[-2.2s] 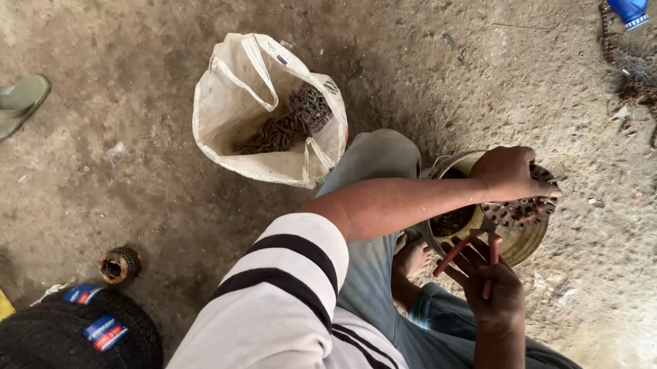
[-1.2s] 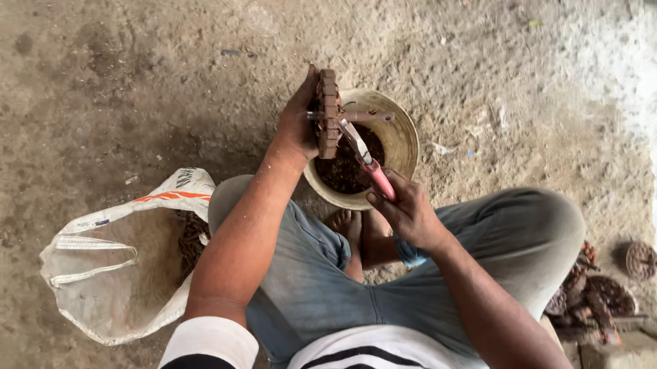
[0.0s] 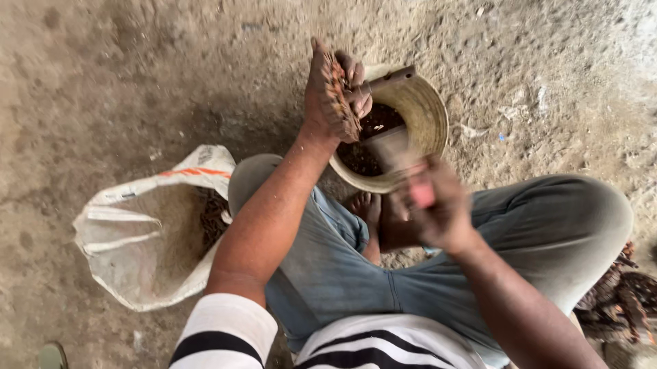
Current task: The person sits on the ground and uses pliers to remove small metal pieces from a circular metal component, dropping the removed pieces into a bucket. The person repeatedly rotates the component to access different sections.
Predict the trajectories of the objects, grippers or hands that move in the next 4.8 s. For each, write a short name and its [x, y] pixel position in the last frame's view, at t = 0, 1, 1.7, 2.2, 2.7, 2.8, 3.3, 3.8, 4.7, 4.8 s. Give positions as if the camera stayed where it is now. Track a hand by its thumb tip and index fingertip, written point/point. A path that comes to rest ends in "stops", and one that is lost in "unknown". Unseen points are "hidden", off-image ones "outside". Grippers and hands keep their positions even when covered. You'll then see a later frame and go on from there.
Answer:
round slotted metal motor stator with shaft: [340, 97] [352, 104] [362, 104] [364, 84] [375, 92] [373, 88] [356, 91] [357, 91] [368, 95] [367, 100]
red-handled pliers: [409, 174] [403, 143] [402, 157] [411, 133] [435, 128] [438, 127] [405, 125] [384, 147] [400, 152] [409, 142]
left hand: [311, 47]/[344, 74] [343, 44]/[359, 82] [350, 52]/[373, 83] [362, 64]/[358, 68] [363, 62]/[350, 70] [360, 61]/[353, 76] [334, 56]/[352, 66] [337, 61]/[372, 69] [365, 60]/[364, 62] [367, 74]/[344, 57]
right hand: [403, 192]/[406, 186] [402, 176]/[404, 165] [397, 186]/[409, 161] [412, 166]/[421, 150] [426, 137]/[456, 131] [431, 139]/[462, 131] [405, 158]/[423, 162] [381, 183]/[380, 160] [395, 174]/[395, 169] [406, 159]/[416, 159]

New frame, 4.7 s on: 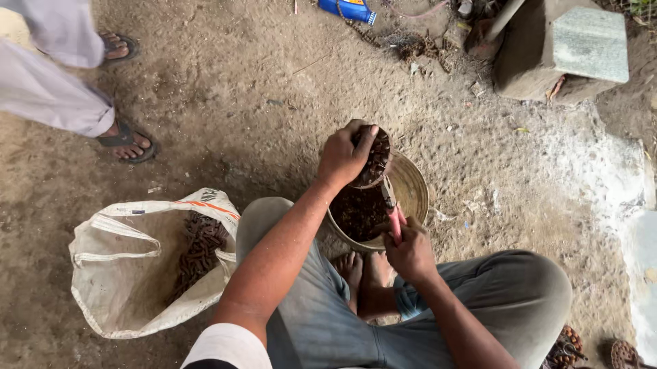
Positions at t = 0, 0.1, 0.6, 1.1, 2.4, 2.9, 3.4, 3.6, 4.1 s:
round slotted metal motor stator with shaft: [371, 158] [368, 162] [356, 162] [354, 165] [354, 170] [366, 163] [374, 166] stops
red-handled pliers: [392, 208] [399, 201] [399, 210] [374, 212] [386, 220] [380, 209] [404, 201] [410, 209] [396, 213]
left hand: [373, 130]/[369, 133] [371, 142]/[352, 127] [353, 129]/[348, 131] [372, 138]/[365, 136] [351, 151]/[359, 144] [368, 153]/[365, 136] [380, 150]/[369, 146] [374, 144]/[363, 139] [370, 133]/[359, 148]
right hand: [387, 227]/[386, 223] [396, 216]/[404, 217] [388, 235]/[385, 231] [369, 278]/[354, 254] [382, 265]/[368, 241] [372, 237]/[377, 215] [402, 228]/[414, 217] [406, 232]/[396, 219] [405, 258]/[380, 225]

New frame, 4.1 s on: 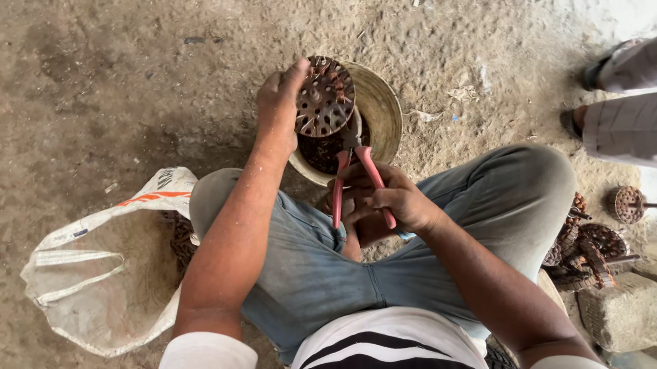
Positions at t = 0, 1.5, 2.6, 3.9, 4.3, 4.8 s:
round slotted metal motor stator with shaft: [322, 97] [325, 106] [324, 100] [282, 109] [289, 116] [303, 115]
red-handled pliers: [354, 155] [364, 156] [387, 129] [338, 188] [343, 191] [351, 175]
left hand: [301, 63]/[298, 84] [332, 83]/[311, 79] [297, 63]/[309, 71] [240, 62]/[291, 83] [246, 67]/[296, 88] [270, 61]/[291, 79]
right hand: [374, 203]/[341, 172] [365, 185]/[367, 162] [385, 141]/[407, 129] [364, 229]/[342, 231] [378, 217]/[360, 229] [346, 213]/[343, 197]

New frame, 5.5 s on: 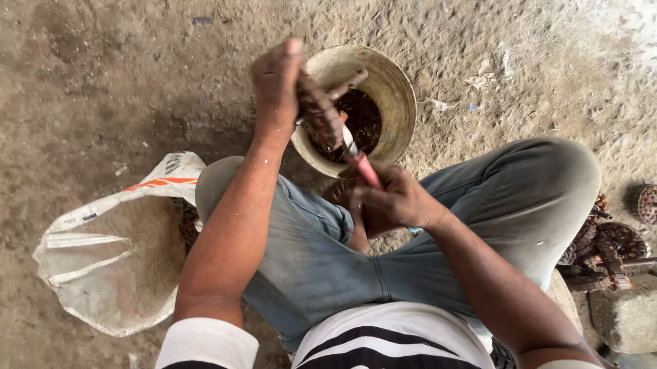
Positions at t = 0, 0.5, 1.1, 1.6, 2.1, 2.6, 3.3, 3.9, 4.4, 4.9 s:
round slotted metal motor stator with shaft: [320, 110] [351, 77] [353, 76] [359, 75] [345, 76] [354, 86] [361, 71] [324, 76] [336, 80] [354, 81]
red-handled pliers: [357, 159] [387, 143] [383, 140] [393, 127] [381, 131] [376, 145] [390, 120] [385, 136] [369, 146] [374, 152]
left hand: [291, 52]/[300, 79] [313, 60]/[323, 56] [347, 72]/[342, 60] [354, 62]/[339, 63] [333, 56]/[324, 57] [333, 73]/[340, 57] [361, 58]/[336, 66] [314, 58]/[307, 63] [330, 59]/[315, 70] [323, 60]/[365, 73]
right hand: [358, 192]/[351, 170] [376, 177]/[378, 162] [368, 167]/[368, 153] [383, 142]/[391, 132] [369, 162]/[372, 147] [373, 185]/[357, 156] [387, 128]/[396, 123] [393, 165]/[379, 136] [384, 185]/[362, 143] [381, 196]/[373, 162]

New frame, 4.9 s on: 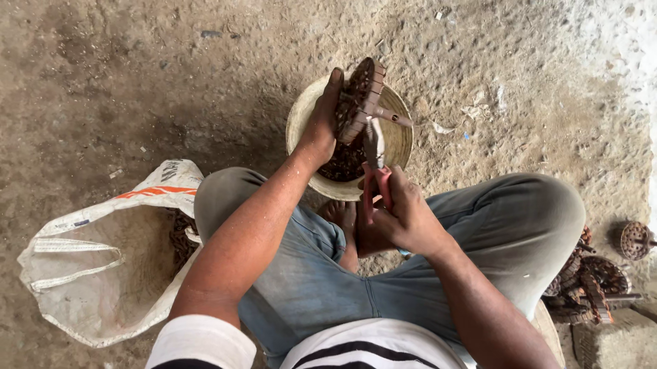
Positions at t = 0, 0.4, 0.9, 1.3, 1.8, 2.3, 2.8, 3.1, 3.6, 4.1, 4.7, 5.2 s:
round slotted metal motor stator with shaft: [360, 100] [349, 97] [342, 89] [348, 94] [357, 101] [355, 99] [345, 83] [327, 102] [326, 102] [333, 107] [322, 103] [316, 98]
red-handled pliers: [376, 169] [369, 168] [373, 148] [388, 143] [376, 162] [380, 161] [397, 126] [375, 146] [374, 159] [364, 162] [374, 139] [352, 166]
left hand: [334, 79]/[371, 94] [357, 100]/[360, 77] [321, 64]/[354, 76] [341, 70]/[352, 91] [353, 82]/[357, 96] [342, 76]/[347, 82] [329, 73]/[324, 87] [315, 62]/[337, 88] [304, 59]/[339, 83] [313, 67]/[338, 81] [322, 72]/[286, 74] [288, 61]/[313, 73]
right hand: [379, 212]/[374, 178] [381, 211]/[376, 186] [370, 184]/[372, 174] [388, 177]/[393, 146] [374, 195]/[378, 166] [374, 189]/[376, 169] [394, 140]/[413, 136] [378, 159]/[399, 146] [363, 191]/[370, 186] [361, 202]/[361, 187] [381, 151]/[390, 146] [357, 210]/[341, 183]

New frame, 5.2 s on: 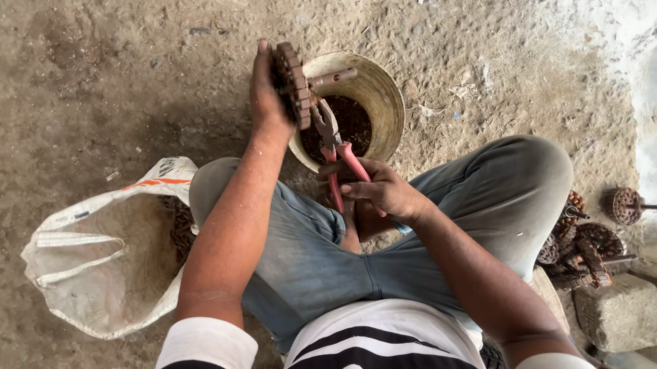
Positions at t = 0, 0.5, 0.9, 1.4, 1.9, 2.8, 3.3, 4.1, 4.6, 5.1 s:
round slotted metal motor stator with shaft: [294, 85] [327, 86] [330, 77] [333, 101] [342, 82] [338, 94] [339, 89] [311, 98] [303, 89] [305, 99]
red-handled pliers: [335, 150] [361, 125] [367, 120] [363, 157] [377, 130] [356, 151] [369, 142] [350, 150] [335, 158] [335, 146]
left hand: [261, 50]/[288, 60] [295, 59]/[307, 69] [295, 52]/[313, 50] [323, 83]/[324, 66] [340, 65]/[322, 69] [321, 76]/[321, 64] [328, 83]/[328, 70] [314, 78]/[297, 75] [305, 79]/[289, 79] [307, 81]/[295, 82]
right hand: [342, 192]/[326, 168] [349, 160]/[351, 154] [353, 164]/[361, 142] [353, 193]/[348, 171] [369, 146]/[374, 134] [358, 194]/[341, 166] [350, 175]/[353, 163] [341, 170]/[341, 175] [331, 192]/[320, 182] [328, 172]/[340, 160]

